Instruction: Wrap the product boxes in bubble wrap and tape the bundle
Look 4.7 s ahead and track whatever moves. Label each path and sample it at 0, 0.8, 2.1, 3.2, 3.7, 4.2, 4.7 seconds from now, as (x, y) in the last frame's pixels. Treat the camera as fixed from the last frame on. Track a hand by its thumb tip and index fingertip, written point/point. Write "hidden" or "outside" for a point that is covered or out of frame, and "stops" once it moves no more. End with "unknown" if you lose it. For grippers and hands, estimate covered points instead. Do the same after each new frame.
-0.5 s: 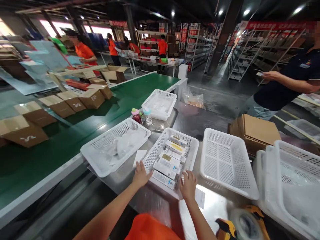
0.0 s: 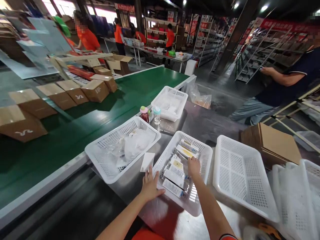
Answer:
printed barcode order slip: (182, 157) (155, 186) hidden (137, 214) (145, 210) (148, 213) (144, 211)
white and yellow product box: (173, 189) (173, 189) (176, 185) (189, 213) (186, 224) (181, 225) (181, 220)
left hand: (163, 191)/(157, 172) (163, 192)/(165, 190) unknown
right hand: (190, 161)/(188, 160) (163, 204)/(164, 204) (186, 197)/(188, 188) (177, 228)/(185, 206) (190, 212)/(187, 198) (185, 207)/(182, 202) (185, 208)/(188, 200)

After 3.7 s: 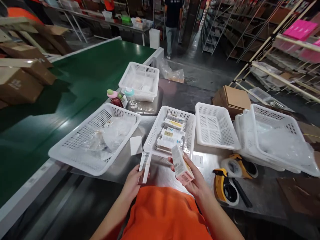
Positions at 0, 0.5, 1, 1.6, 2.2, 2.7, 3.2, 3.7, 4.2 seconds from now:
printed barcode order slip: (145, 167) (145, 168) (146, 166) (142, 163) (142, 161) (137, 165) (143, 161) (151, 161) (151, 165)
white and yellow product box: (182, 165) (178, 169) (177, 166) (178, 165) (169, 143) (169, 147) (167, 152) stops
left hand: (148, 169)/(145, 167) (149, 169)/(146, 167) (147, 176)/(145, 165) (127, 162)/(154, 166) (146, 170)/(147, 157) (140, 165)/(142, 158) (145, 160)/(152, 157) (147, 162)/(145, 147) (151, 159)/(156, 150)
right hand: (183, 156)/(179, 151) (178, 156)/(176, 156) (178, 157)/(180, 153) (178, 157)/(183, 152) (174, 149)/(173, 139) unknown

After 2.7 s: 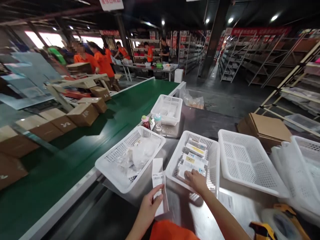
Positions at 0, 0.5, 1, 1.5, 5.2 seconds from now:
white basket of product boxes: (194, 163) (194, 163) (194, 163) (194, 163) (255, 159)
printed barcode order slip: (160, 192) (166, 188) (174, 191) (174, 195) hidden
left hand: (164, 193)/(164, 185) (170, 188)/(173, 186) (171, 191)/(167, 173) (176, 188)/(178, 178) (235, 164)/(234, 158)

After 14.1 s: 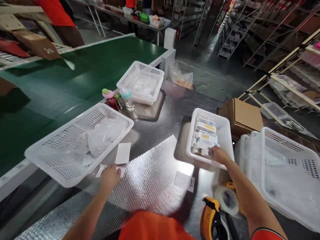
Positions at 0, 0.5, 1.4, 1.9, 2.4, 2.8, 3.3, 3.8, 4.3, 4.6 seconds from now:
white and yellow product box: (209, 152) (234, 152) (205, 167) (201, 173) (165, 165) (156, 160) (158, 159) (155, 156) stops
bubble wrap sheet: (138, 183) (137, 177) (135, 177) (138, 172) (131, 179) (131, 179) (131, 178) (128, 178) stops
right hand: (211, 154)/(213, 152) (241, 149)/(229, 144) (207, 165)/(200, 161) (198, 169)/(196, 162) (164, 166)/(167, 159) (153, 163)/(155, 156) (157, 165)/(159, 157) (156, 162)/(159, 156) stops

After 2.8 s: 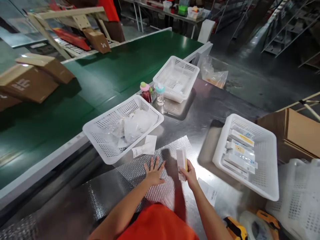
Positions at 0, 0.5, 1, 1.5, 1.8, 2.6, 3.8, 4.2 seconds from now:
white and yellow product box: (182, 164) (185, 164) (178, 158) (177, 157) (177, 157) (178, 155) (178, 157) (178, 160)
left hand: (164, 182)/(163, 161) (163, 182)/(163, 161) (164, 182)/(163, 162) (164, 182)/(163, 161) (164, 182)/(163, 162) (163, 182)/(163, 162) (181, 161)/(177, 165) (178, 160)/(174, 165)
right hand: (179, 167)/(181, 159) (183, 171)/(185, 162) (178, 164)/(182, 159) (177, 163)/(181, 158) (178, 163)/(182, 157) (178, 163)/(183, 158) (178, 169)/(175, 164) (175, 174)/(173, 166)

